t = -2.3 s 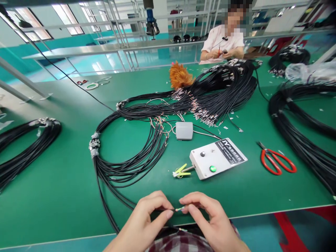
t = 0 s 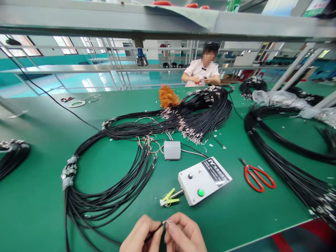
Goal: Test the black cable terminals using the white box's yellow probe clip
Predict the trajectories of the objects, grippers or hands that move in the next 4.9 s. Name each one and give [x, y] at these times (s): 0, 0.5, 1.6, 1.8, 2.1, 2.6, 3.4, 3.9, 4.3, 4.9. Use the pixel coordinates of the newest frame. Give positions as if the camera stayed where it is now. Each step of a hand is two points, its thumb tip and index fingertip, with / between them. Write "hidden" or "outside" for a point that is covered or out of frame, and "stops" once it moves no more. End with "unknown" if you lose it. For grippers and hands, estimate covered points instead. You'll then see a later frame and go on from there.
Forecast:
black cable with stripped end: [161, 225] [162, 221] [162, 221] [160, 224] [158, 220] [158, 214] [160, 202] [160, 203] [158, 204] [121, 156]
right hand: [169, 222]/[165, 228] [166, 219]/[166, 228] [160, 224]/[163, 236] [164, 225]/[162, 236] [169, 224]/[165, 219] [173, 201]/[170, 197] [176, 195]/[175, 198] [194, 198]/[190, 193] [208, 204]/[204, 209] [205, 225]/[197, 226]

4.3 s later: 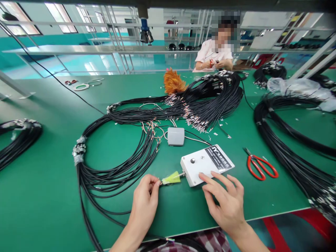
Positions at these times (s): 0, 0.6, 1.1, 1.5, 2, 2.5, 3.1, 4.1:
black cable with stripped end: [160, 183] [125, 138] hidden hidden hidden hidden hidden hidden
black cable with stripped end: hidden hidden [121, 244] [171, 215] [168, 210] [166, 204] [164, 200] [160, 197]
left hand: [160, 180]/[159, 187] [132, 141]/[124, 136] outside [168, 217]/[175, 225] [167, 209]/[172, 219] [167, 205]/[169, 216] [167, 202]/[167, 208] [164, 192]/[159, 201]
right hand: [207, 186]/[203, 190] [203, 204]/[195, 204] [202, 204]/[196, 204] [181, 211]/[177, 213] [176, 203]/[173, 210] [177, 200]/[171, 208] [167, 199]/[167, 203] [172, 199]/[168, 198]

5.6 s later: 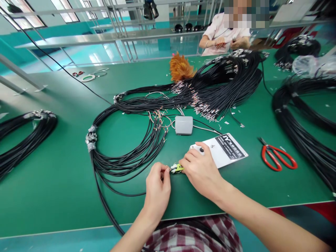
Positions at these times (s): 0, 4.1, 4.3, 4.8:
left hand: [168, 168]/[169, 175] [169, 191]/[174, 192] [168, 196]/[175, 197] [166, 192]/[171, 198]
right hand: [184, 163]/[184, 167] [200, 194]/[195, 189] [187, 195]/[182, 188] [184, 183]/[179, 188]

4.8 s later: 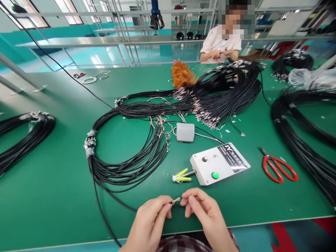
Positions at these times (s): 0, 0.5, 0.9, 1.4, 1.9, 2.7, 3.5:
black cable with stripped end: [172, 202] [170, 204] [170, 203] [170, 202] [171, 201] [168, 184] [171, 180]
left hand: [169, 205]/[174, 212] [168, 206]/[173, 214] [168, 204]/[171, 216] [170, 204]/[178, 200] [172, 197]/[172, 205] [168, 181]/[169, 189] [171, 177]/[172, 185]
right hand: [187, 196]/[181, 200] [178, 197]/[175, 199] [175, 198]/[173, 200] [170, 201]/[176, 210] [177, 202]/[176, 212] [184, 176]/[184, 175] [184, 178]/[185, 176]

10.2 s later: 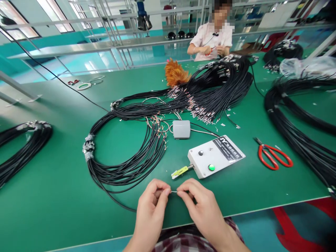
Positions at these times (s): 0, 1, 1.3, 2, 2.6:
black cable with stripped end: [171, 192] [173, 190] [173, 190] [168, 177] [170, 177]
left hand: [170, 187]/[169, 193] [170, 188]/[173, 193] [168, 191]/[173, 195] [166, 176]/[169, 181] [168, 175]/[170, 180]
right hand: [181, 191]/[178, 197] [179, 187]/[181, 186] [178, 184]/[181, 187] [183, 169]/[184, 173] [188, 174]/[187, 168]

